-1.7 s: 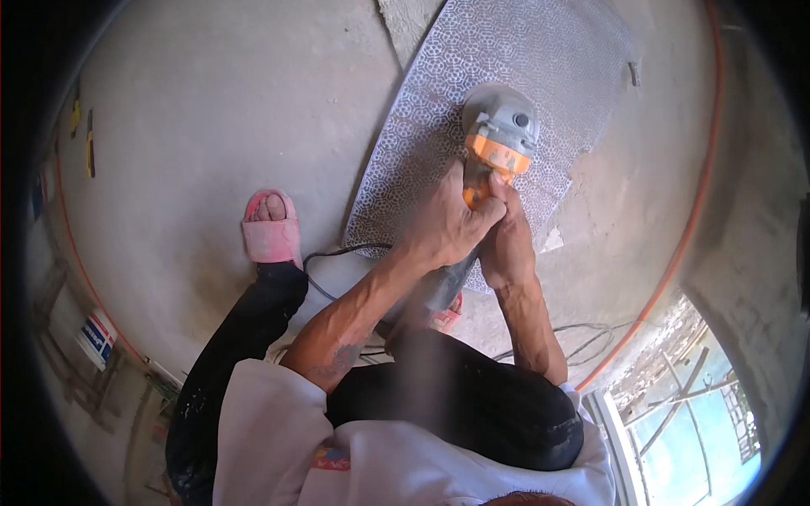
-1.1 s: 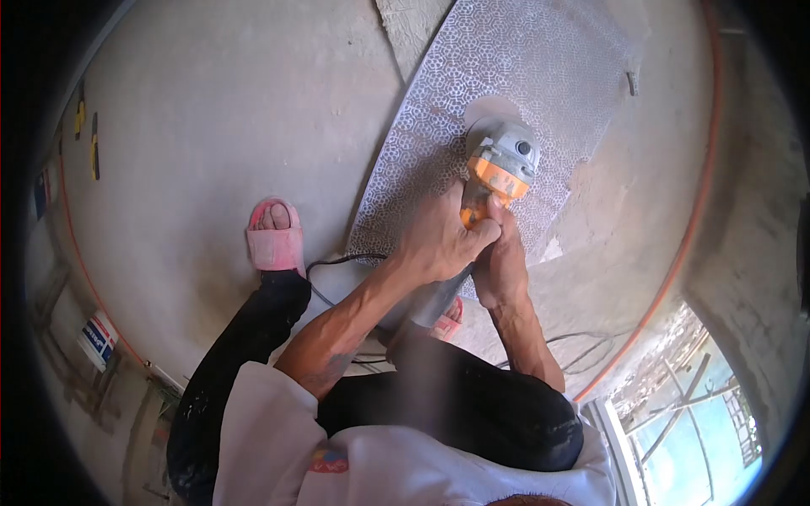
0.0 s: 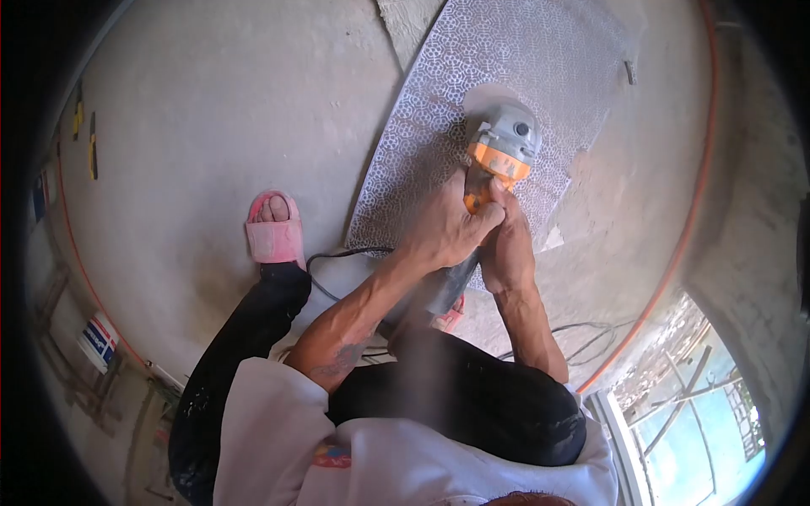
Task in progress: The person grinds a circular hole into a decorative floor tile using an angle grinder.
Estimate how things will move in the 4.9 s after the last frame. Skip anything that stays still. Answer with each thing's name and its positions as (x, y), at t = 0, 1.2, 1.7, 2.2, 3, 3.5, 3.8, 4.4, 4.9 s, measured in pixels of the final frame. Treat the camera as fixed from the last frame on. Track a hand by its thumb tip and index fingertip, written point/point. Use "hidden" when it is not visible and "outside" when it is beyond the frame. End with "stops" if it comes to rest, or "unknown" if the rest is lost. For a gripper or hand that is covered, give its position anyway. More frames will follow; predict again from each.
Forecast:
orange and gray angle grinder: (482, 190) (491, 199) (488, 193) (489, 186) (481, 182) (482, 194) (482, 211) (486, 218) (485, 203)
left hand: (498, 206)/(471, 192) (509, 211)/(481, 195) (506, 207)/(474, 191) (504, 204)/(476, 186) (498, 198)/(468, 174) (498, 206)/(467, 179) (491, 235)/(465, 202) (499, 243)/(477, 205) (500, 231)/(473, 201)
right hand: (502, 189)/(478, 181) (515, 187)/(491, 176) (510, 186)/(487, 173) (512, 181)/(484, 168) (502, 176)/(474, 165) (502, 182)/(475, 173) (502, 203)/(475, 190) (503, 215)/(480, 200) (504, 196)/(476, 186)

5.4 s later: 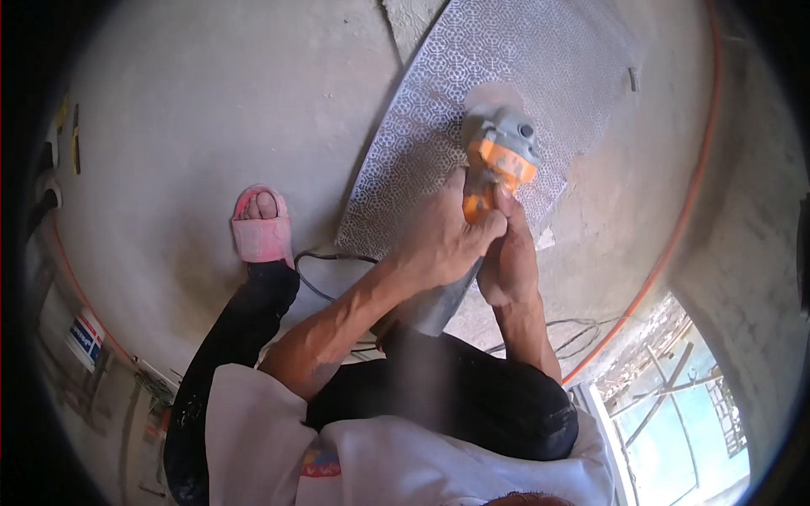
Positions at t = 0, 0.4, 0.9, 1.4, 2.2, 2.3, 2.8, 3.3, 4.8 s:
orange and gray angle grinder: (482, 195) (480, 210) (484, 197) (485, 188) (496, 199) (501, 203) (512, 204) (508, 202) (391, 187)
left hand: (502, 223)/(468, 200) (497, 225)/(465, 196) (501, 222)/(470, 193) (497, 221)/(470, 189) (514, 217)/(484, 188) (516, 215)/(487, 187) (530, 214)/(506, 184) (530, 217)/(502, 181) (385, 203)/(399, 153)
right hand: (506, 199)/(477, 185) (501, 197)/(474, 184) (506, 186)/(478, 174) (505, 186)/(478, 171) (507, 197)/(493, 185) (510, 201)/(496, 189) (523, 198)/(508, 179) (520, 196)/(507, 180) (401, 190)/(385, 172)

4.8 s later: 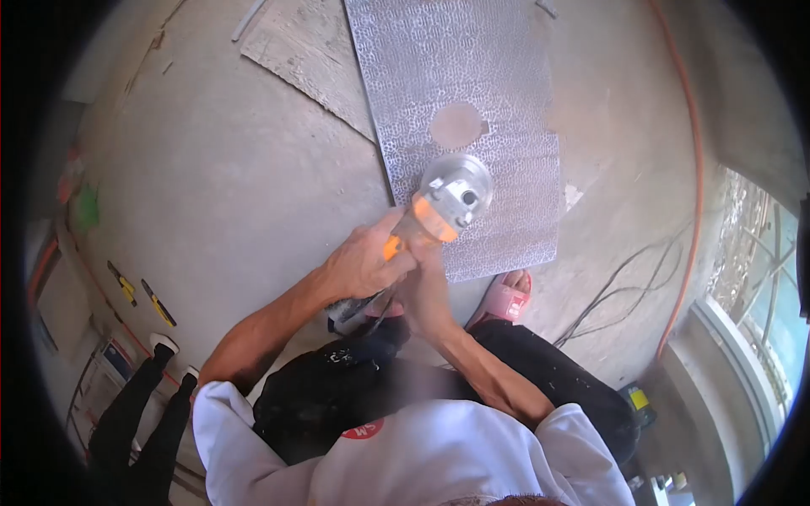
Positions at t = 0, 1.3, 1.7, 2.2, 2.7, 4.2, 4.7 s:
orange and gray angle grinder: (411, 238) (421, 207) (421, 203) stops
left hand: (409, 253)/(404, 211) (426, 213)/(416, 195) (420, 212)/(412, 197) (421, 215)/(414, 196) (419, 212)/(414, 193) (422, 203)/(415, 186) (428, 208)/(415, 189)
right hand: (417, 237)/(404, 227) (434, 199)/(426, 197) (432, 202)/(422, 199) (434, 198)/(422, 193) (434, 197)/(423, 190) (434, 193)/(424, 186) (438, 192)/(419, 190)

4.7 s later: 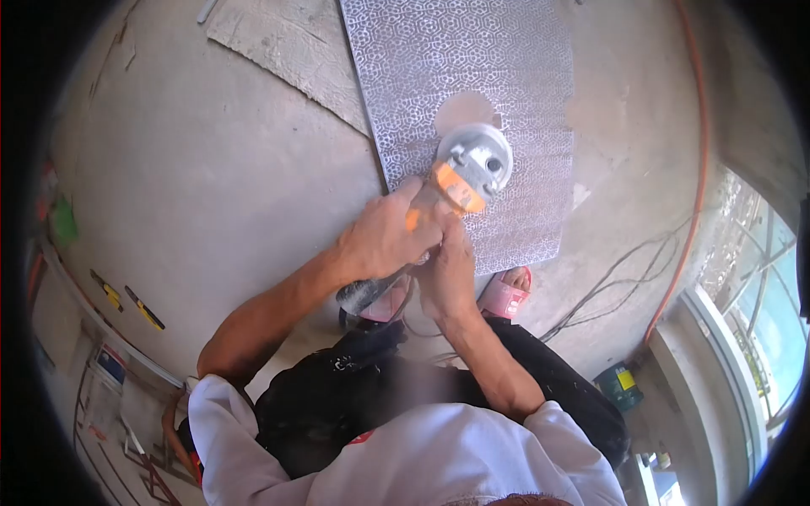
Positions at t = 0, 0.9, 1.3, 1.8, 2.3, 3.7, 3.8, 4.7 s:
orange and gray angle grinder: (429, 210) (426, 209) (430, 239) (431, 225) (430, 223) (430, 202) (430, 216) (427, 192)
left hand: (435, 221)/(417, 193) (432, 217)/(416, 193) (428, 253)/(419, 224) (430, 238)/(419, 210) (427, 235)/(415, 212) (429, 213)/(419, 197) (429, 225)/(419, 210) (426, 203)/(413, 191)
right hand: (447, 205)/(423, 197) (433, 203)/(411, 193) (433, 237)/(416, 218) (433, 221)/(419, 209) (436, 216)/(415, 204) (438, 192)/(414, 188) (439, 203)/(417, 196) (435, 187)/(413, 178)

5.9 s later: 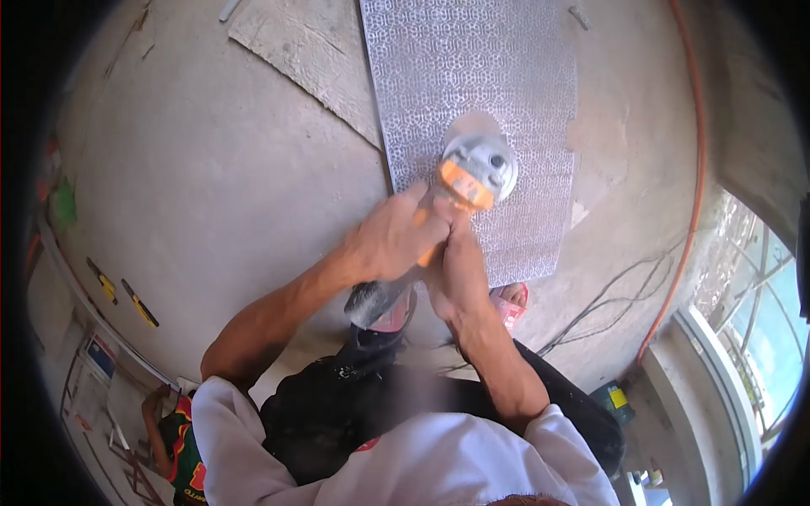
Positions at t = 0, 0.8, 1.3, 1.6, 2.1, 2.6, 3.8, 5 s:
orange and gray angle grinder: (438, 211) (436, 223) (435, 202) (436, 218) (439, 230) stops
left hand: (439, 215)/(425, 206) (437, 230)/(424, 218) (432, 213)/(422, 200) (434, 230)/(422, 214) (442, 237)/(426, 223) (441, 237)/(422, 225) (429, 242)/(424, 237) (437, 234)/(417, 223)
right hand: (445, 199)/(427, 195) (444, 212)/(420, 207) (446, 194)/(424, 186) (446, 210)/(421, 204) (450, 216)/(424, 212) stops

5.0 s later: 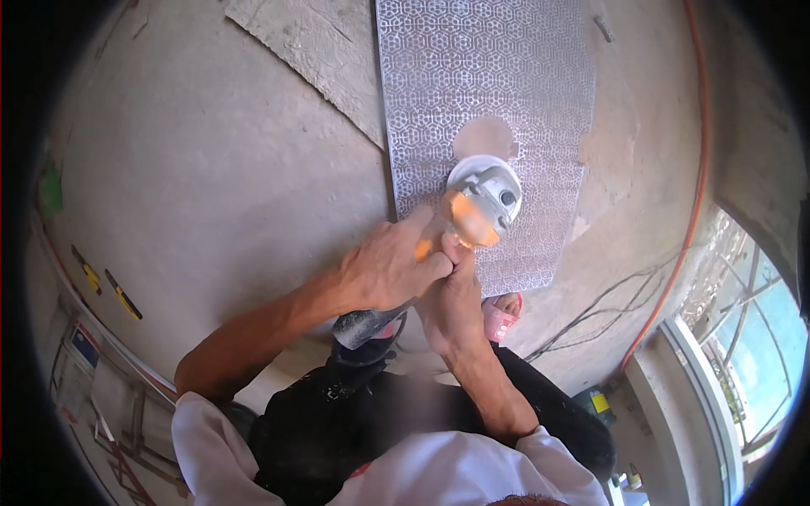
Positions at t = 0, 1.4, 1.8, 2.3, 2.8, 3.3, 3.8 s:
left hand: (443, 249)/(420, 233) (433, 253)/(412, 232) (434, 247)/(410, 225) (434, 247)/(411, 225) (439, 250)/(415, 230) (441, 243)/(415, 223) (446, 234)/(426, 211)
right hand: (454, 232)/(426, 222) (449, 235)/(417, 228) (448, 227)/(414, 220) (450, 224)/(415, 213) (454, 228)/(419, 217) (456, 223)/(421, 214) (463, 217)/(429, 208)

